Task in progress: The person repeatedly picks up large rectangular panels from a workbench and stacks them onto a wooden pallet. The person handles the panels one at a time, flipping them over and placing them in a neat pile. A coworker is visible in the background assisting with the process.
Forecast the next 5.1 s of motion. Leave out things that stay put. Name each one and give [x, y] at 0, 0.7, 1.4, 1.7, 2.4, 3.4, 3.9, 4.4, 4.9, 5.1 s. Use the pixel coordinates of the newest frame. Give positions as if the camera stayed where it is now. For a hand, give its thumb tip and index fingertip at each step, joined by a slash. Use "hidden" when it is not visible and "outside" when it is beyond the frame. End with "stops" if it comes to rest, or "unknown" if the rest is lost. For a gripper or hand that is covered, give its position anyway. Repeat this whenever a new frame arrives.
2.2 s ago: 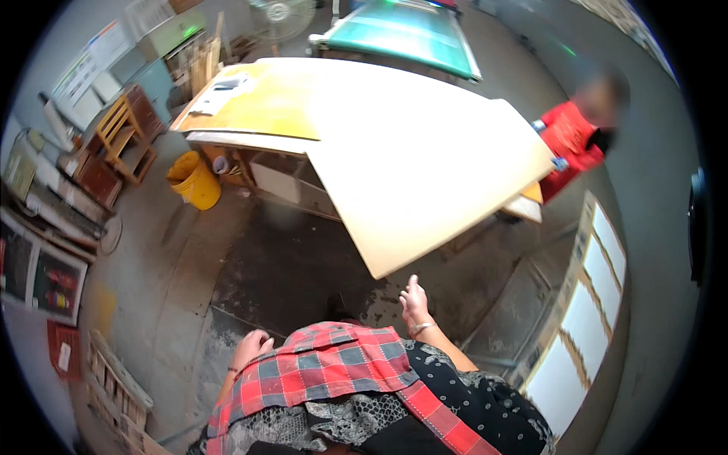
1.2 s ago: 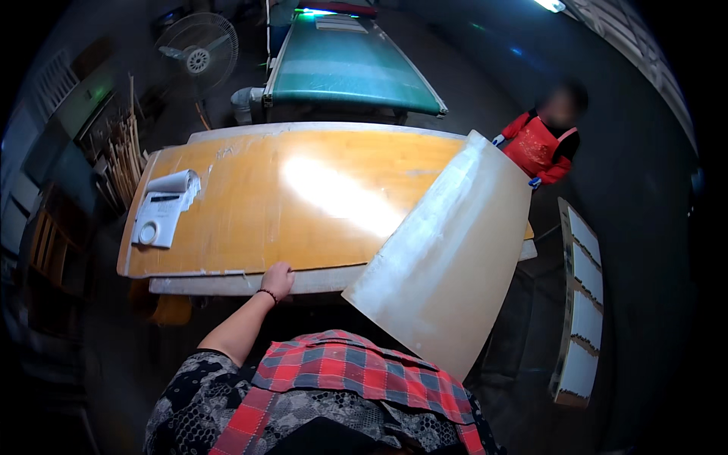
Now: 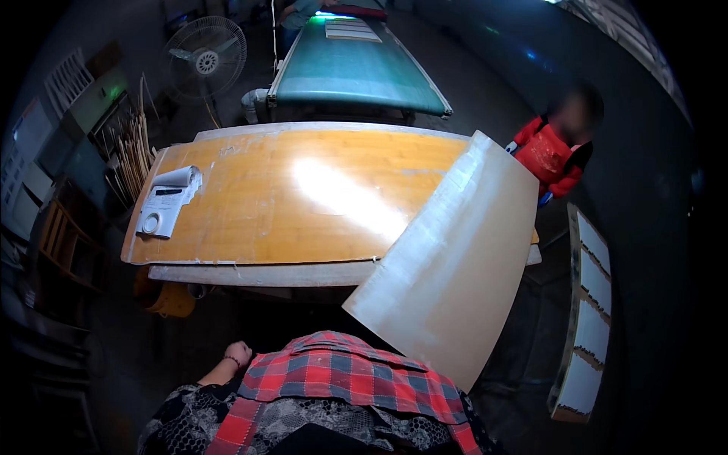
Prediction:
left hand: [250, 350]/[249, 352] [252, 259]/[247, 243] [250, 263]/[245, 246] [247, 265]/[243, 247] [246, 266]/[242, 248] [245, 258]/[242, 245] [286, 203]/[282, 202] [285, 206]/[281, 202] [281, 210]/[279, 205] [280, 210]/[278, 205]
right hand: [405, 350]/[392, 357] [320, 301]/[340, 272] [344, 297]/[345, 276] [327, 310]/[337, 276] [326, 311]/[334, 277] [328, 293]/[337, 273] [362, 205]/[362, 206] [352, 145]/[355, 148] [413, 103]/[415, 105] [416, 103]/[421, 104]

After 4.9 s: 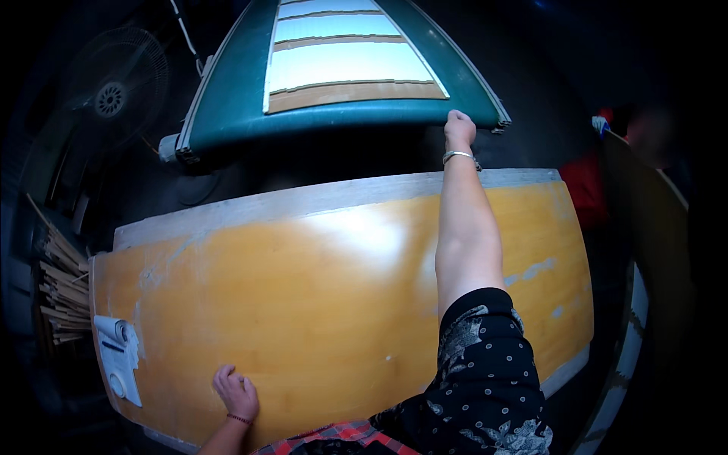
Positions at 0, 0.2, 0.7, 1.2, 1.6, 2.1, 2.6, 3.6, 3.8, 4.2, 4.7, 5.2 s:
left hand: [246, 382]/[240, 380] [245, 383]/[239, 380] [244, 383]/[238, 381] [208, 275]/[214, 272] [241, 340]/[250, 345] [271, 436]/[282, 437] outside outside [312, 451]/[315, 454] [301, 439]/[292, 428] [327, 430]/[314, 421] [337, 437]/[340, 423]
right hand: [451, 111]/[453, 112] [455, 107]/[461, 107] [458, 136]/[457, 138] [464, 246]/[467, 242] [470, 349]/[476, 345] [469, 427]/[459, 428] outside outside outside outside outside outside

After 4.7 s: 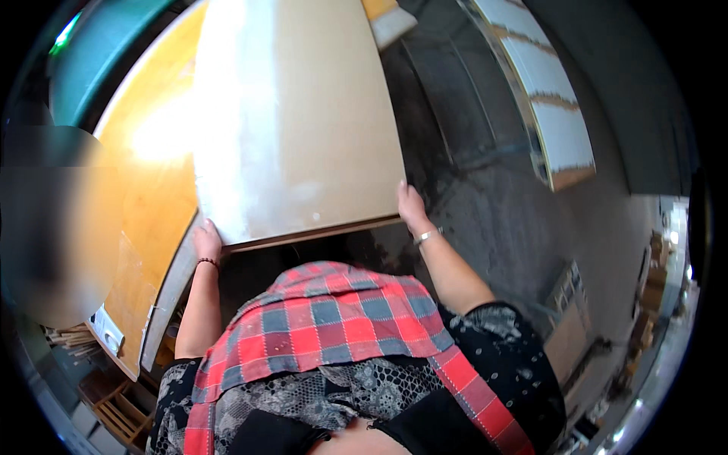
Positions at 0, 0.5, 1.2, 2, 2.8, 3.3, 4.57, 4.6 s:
plain tan board: [313, 235] [313, 235] [399, 99] [403, 79] [580, 106] [579, 102] [385, 77] [379, 76]
left hand: [209, 221]/[206, 228] [189, 199]/[201, 197] [471, 199]/[464, 192] [278, 168]/[275, 182] [526, 144]/[511, 156] [542, 165]/[523, 169] [324, 196]/[326, 205] [316, 197]/[317, 206]
right hand: [402, 182]/[401, 194] [397, 172]/[394, 189] [315, 200]/[295, 194] [453, 195]/[446, 191] [601, 166]/[595, 163] [597, 150]/[595, 152] [479, 130]/[479, 137] [471, 131]/[471, 138]

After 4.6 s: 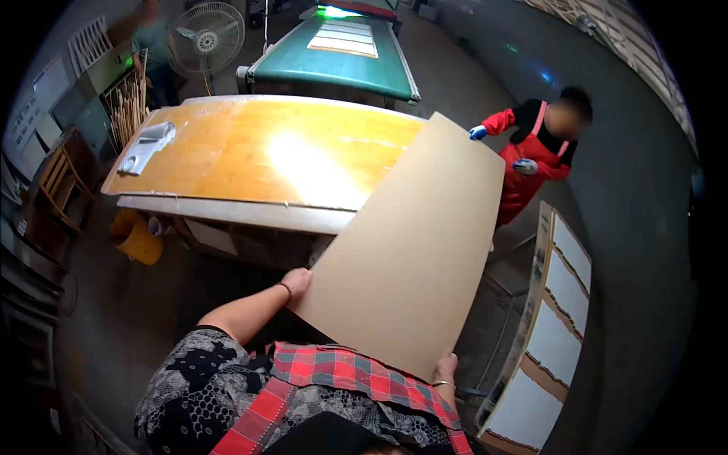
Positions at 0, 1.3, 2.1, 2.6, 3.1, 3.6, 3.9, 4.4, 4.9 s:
tan board with two white paint patches: [345, 39] [345, 39] [345, 39] [320, 110] [332, 128] [292, 145] [277, 174] [261, 197] [244, 209]
left hand: [311, 276]/[306, 282] [254, 201]/[254, 206] [200, 281]/[199, 265] [211, 287]/[208, 270] [204, 228]/[218, 238] [194, 250]/[202, 259] [189, 260]/[198, 267] [192, 269]/[201, 275] [188, 265]/[196, 270]
right hand: [448, 348]/[443, 354] [312, 269]/[313, 270] [331, 160]/[323, 164] [333, 177]/[333, 180] [314, 268]/[308, 270] [373, 312]/[356, 312] [346, 316]/[338, 319] [327, 332]/[322, 337] [301, 347]/[299, 349]

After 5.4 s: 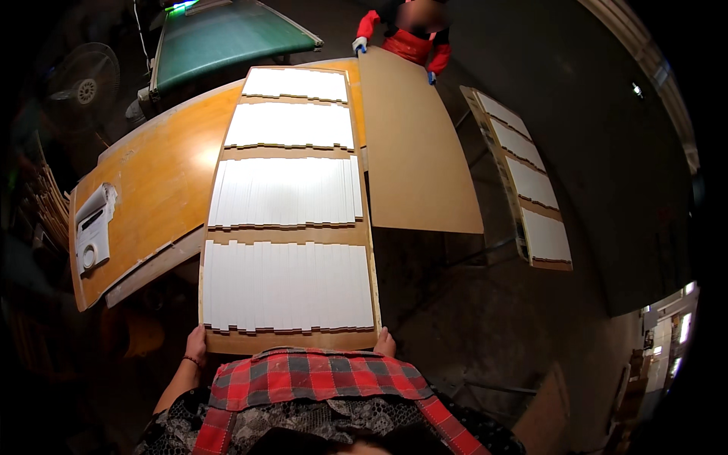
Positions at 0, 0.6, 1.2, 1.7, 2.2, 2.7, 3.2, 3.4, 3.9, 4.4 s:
plain tan board: [415, 142] [415, 142] [360, 172] [375, 178] [351, 167] [387, 144] hidden hidden hidden hidden
tan board with two white paint patches: [288, 199] [292, 249] [428, 227] [423, 202] [416, 173] [407, 141] [446, 169] [445, 169] [440, 177] [550, 194]
left hand: [201, 324]/[212, 325] [231, 287]/[238, 290] [229, 276]/[252, 274] [279, 248]/[288, 257] [235, 197]/[241, 210] [487, 149]/[470, 148] [454, 278]/[453, 275] [443, 247]/[441, 243] [328, 214]/[324, 231] [470, 226]/[467, 236]
right hand: [384, 328]/[379, 335] [401, 318]/[391, 323] [423, 282]/[430, 289] [437, 269]/[434, 279] [406, 264]/[400, 278] [329, 232]/[313, 235] [448, 280]/[436, 282] [452, 284]/[440, 281] [478, 278]/[467, 288] [570, 256]/[564, 264]

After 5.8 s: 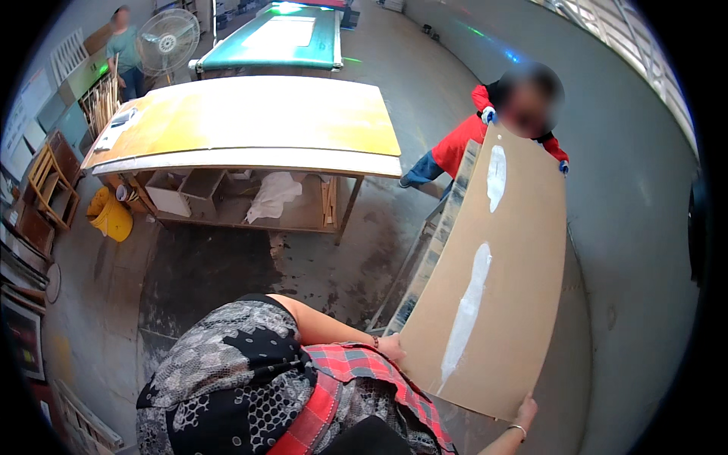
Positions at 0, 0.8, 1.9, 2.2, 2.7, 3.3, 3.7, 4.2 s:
tan board with two white paint patches: [500, 273] [306, 163] [306, 150] [323, 138] [335, 102] [265, 91] [253, 77] [248, 82]
left hand: [410, 358]/[402, 345] [224, 189]/[224, 198] [208, 160]/[207, 169] [227, 136]/[221, 144] [249, 111]/[248, 120] [194, 127]/[193, 135] [198, 110]/[197, 118] [191, 120]/[187, 123]
right hand: [531, 393]/[525, 400] [354, 262]/[347, 279] [334, 226]/[330, 240] [352, 207]/[345, 221] [373, 177]/[368, 187] [317, 139]/[312, 146] [308, 96]/[305, 106] [301, 108]/[309, 108]

